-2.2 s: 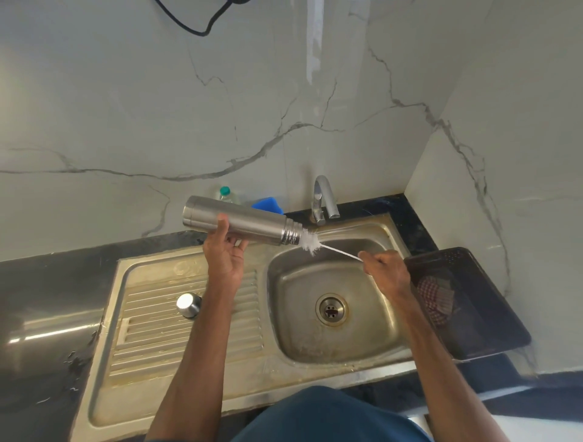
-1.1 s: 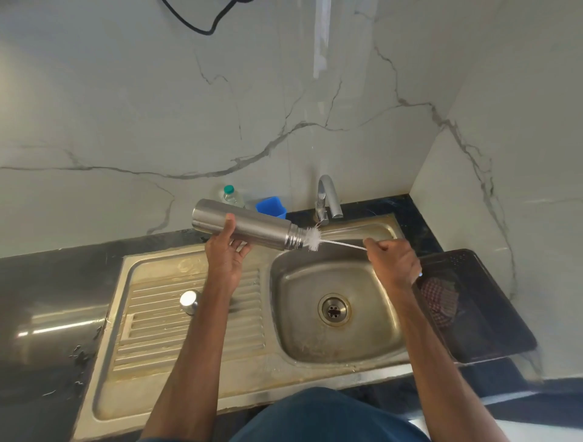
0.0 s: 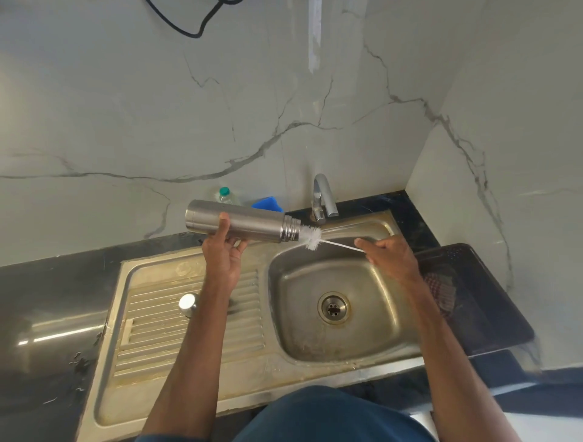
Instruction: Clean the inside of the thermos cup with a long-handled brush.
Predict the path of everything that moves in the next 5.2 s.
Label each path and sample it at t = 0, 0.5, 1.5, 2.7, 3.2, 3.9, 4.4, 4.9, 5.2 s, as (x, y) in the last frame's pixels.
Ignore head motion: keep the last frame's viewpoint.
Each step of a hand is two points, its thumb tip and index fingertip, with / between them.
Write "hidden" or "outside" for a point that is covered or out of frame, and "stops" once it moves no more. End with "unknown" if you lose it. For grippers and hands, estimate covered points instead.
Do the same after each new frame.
stainless steel thermos: (241, 222) (241, 229) (243, 222) (260, 219) (249, 219) (239, 207) (225, 200) (240, 209) (242, 213)
blue and white bottle brush: (329, 242) (316, 244) (314, 244) (327, 239) (332, 239) (290, 246) (289, 240) (276, 223) (265, 219)
left hand: (231, 219)/(226, 215) (229, 226)/(226, 222) (229, 217)/(230, 212) (249, 212)/(245, 206) (237, 212)/(234, 211) (220, 188)/(241, 191) (202, 192)/(227, 186) (223, 205)/(235, 197) (223, 216)/(243, 214)
right hand: (357, 241)/(373, 263) (345, 247)/(347, 254) (338, 246)/(343, 264) (344, 240)/(348, 259) (356, 244)/(359, 261) (311, 256)/(317, 288) (315, 247)/(334, 281) (303, 229)/(302, 226) (284, 221)/(290, 226)

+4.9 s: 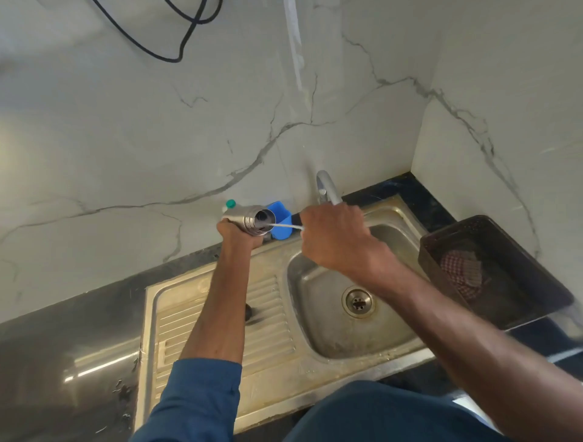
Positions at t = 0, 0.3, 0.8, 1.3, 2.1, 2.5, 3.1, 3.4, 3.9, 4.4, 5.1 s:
stainless steel thermos: (248, 219) (251, 222) (250, 232) (229, 227) (249, 231) (265, 235) (258, 232) (250, 242) (235, 239) (237, 240) (248, 244)
blue and white bottle brush: (283, 226) (272, 223) (264, 235) (269, 220) (283, 231) (285, 237) (290, 242) (287, 236) (294, 227) stops
left hand: (231, 217)/(242, 207) (233, 228)/(252, 223) (237, 231)/(252, 221) (214, 229)/(225, 214) (236, 224)/(252, 222) (258, 225)/(271, 226) (245, 227)/(259, 220) (233, 236)/(249, 226) (210, 237)/(229, 235) (212, 239)/(231, 244) (231, 235)/(245, 237)
right hand: (311, 227)/(309, 224) (291, 222)/(297, 226) (278, 233)/(293, 235) (308, 221)/(301, 227) (309, 214)/(296, 213) (312, 227)/(312, 229) (324, 230)/(341, 241) (331, 216)/(337, 232) (348, 214)/(337, 227) (346, 218)/(337, 230) (347, 216)/(349, 226)

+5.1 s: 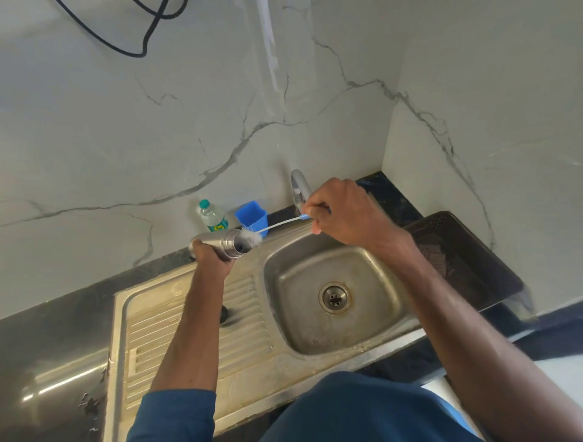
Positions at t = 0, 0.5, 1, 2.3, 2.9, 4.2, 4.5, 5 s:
stainless steel thermos: (222, 244) (213, 237) (216, 233) (211, 241) (254, 246) (232, 237) (240, 238) (228, 227)
blue and white bottle brush: (271, 227) (269, 232) (269, 244) (282, 223) (293, 217) (271, 248) (260, 238) (277, 252)
left hand: (205, 236)/(220, 237) (193, 226)/(207, 231) (193, 220)/(211, 226) (203, 214)/(211, 228) (232, 227)/(262, 227) (216, 211)/(244, 208) (221, 212)/(238, 210) (212, 203)/(231, 207)
right hand: (318, 214)/(321, 223) (318, 218)/(312, 229) (297, 251)/(298, 257) (324, 243)/(322, 250) (326, 244)/(318, 247) (300, 265)/(300, 291) (287, 255)/(298, 280) (303, 270)/(316, 294)

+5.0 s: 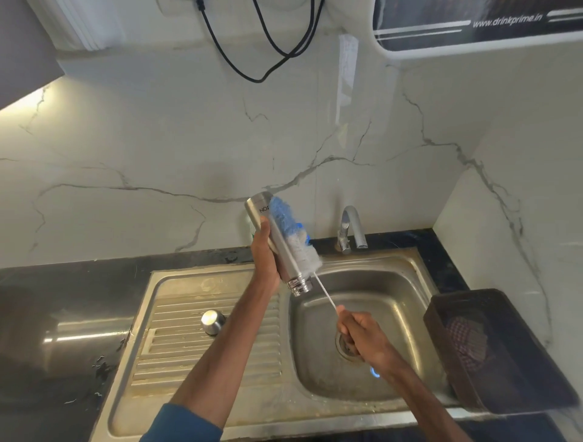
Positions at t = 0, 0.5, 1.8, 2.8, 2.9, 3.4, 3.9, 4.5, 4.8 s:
stainless steel thermos: (278, 242) (276, 244) (275, 242) (293, 248) (289, 245) (287, 245) (282, 241) (277, 238) (282, 238)
blue and white bottle brush: (319, 281) (316, 288) (319, 284) (319, 254) (319, 257) (317, 259) (323, 285) (321, 284) (320, 262)
left hand: (272, 217)/(285, 225) (273, 217)/(289, 230) (268, 218)/(290, 225) (298, 221)/(295, 224) (293, 215)/(292, 222) (297, 216)/(293, 222) (280, 213)/(289, 222) (271, 215)/(284, 220) (282, 211)/(292, 219)
right hand: (339, 306)/(348, 335) (336, 313)/(346, 341) (341, 309)/(354, 334) (339, 278)/(349, 303) (340, 282)/(350, 308) (337, 286)/(347, 312) (342, 312)/(354, 339) (341, 311)/(354, 339) (337, 288)/(349, 314)

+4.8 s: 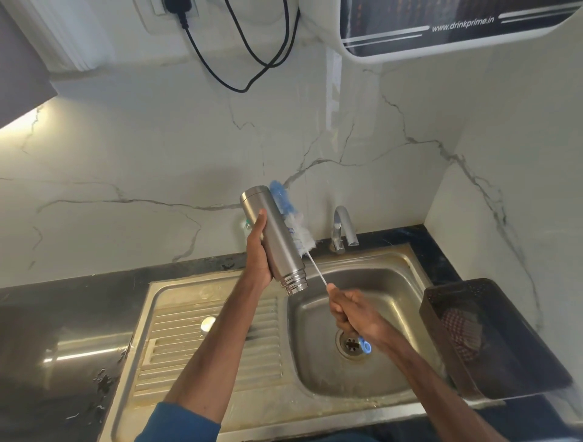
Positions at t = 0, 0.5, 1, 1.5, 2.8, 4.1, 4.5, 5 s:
stainless steel thermos: (274, 240) (266, 237) (271, 242) (282, 247) (275, 254) (287, 253) (290, 235) (289, 240)
blue and white bottle brush: (312, 260) (313, 283) (301, 250) (307, 244) (306, 260) (325, 231) (328, 242) (331, 243)
left hand: (273, 213)/(284, 221) (261, 210)/(274, 218) (270, 213)/(284, 220) (278, 218)/(279, 222) (264, 218)/(280, 223) (309, 248)/(296, 223) (310, 249)/(302, 218) (308, 253)/(303, 223)
right hand: (330, 284)/(343, 309) (332, 310)/(348, 337) (321, 275)/(336, 300) (323, 268)/(338, 293) (325, 287)/(339, 316) (349, 251)/(353, 284) (351, 261)/(365, 295) (350, 268)/(369, 298)

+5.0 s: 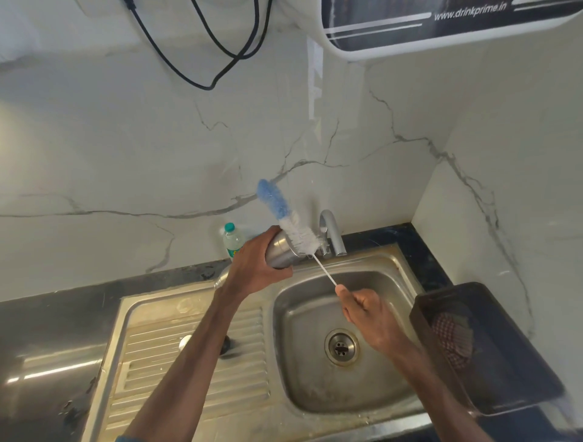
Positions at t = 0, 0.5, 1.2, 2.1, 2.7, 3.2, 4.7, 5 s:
stainless steel thermos: (271, 255) (276, 247) (290, 250) (279, 245) (292, 253) (295, 253) (286, 264) (269, 258)
blue and white bottle brush: (317, 259) (328, 260) (327, 249) (327, 261) (324, 248) (328, 246) (321, 240) (330, 255)
left hand: (293, 269)/(286, 236) (296, 261)/(291, 224) (306, 264)/(301, 231) (298, 260)/(292, 223) (308, 270)/(309, 232) (311, 273)/(312, 235) (309, 276)/(304, 241) (273, 233)/(269, 224)
right hand: (339, 286)/(360, 319) (348, 288)/(368, 311) (342, 278)/(363, 304) (347, 288)/(367, 313) (344, 276)/(362, 303) (344, 274)/(360, 303) (341, 263)/(359, 295) (322, 303)/(327, 297)

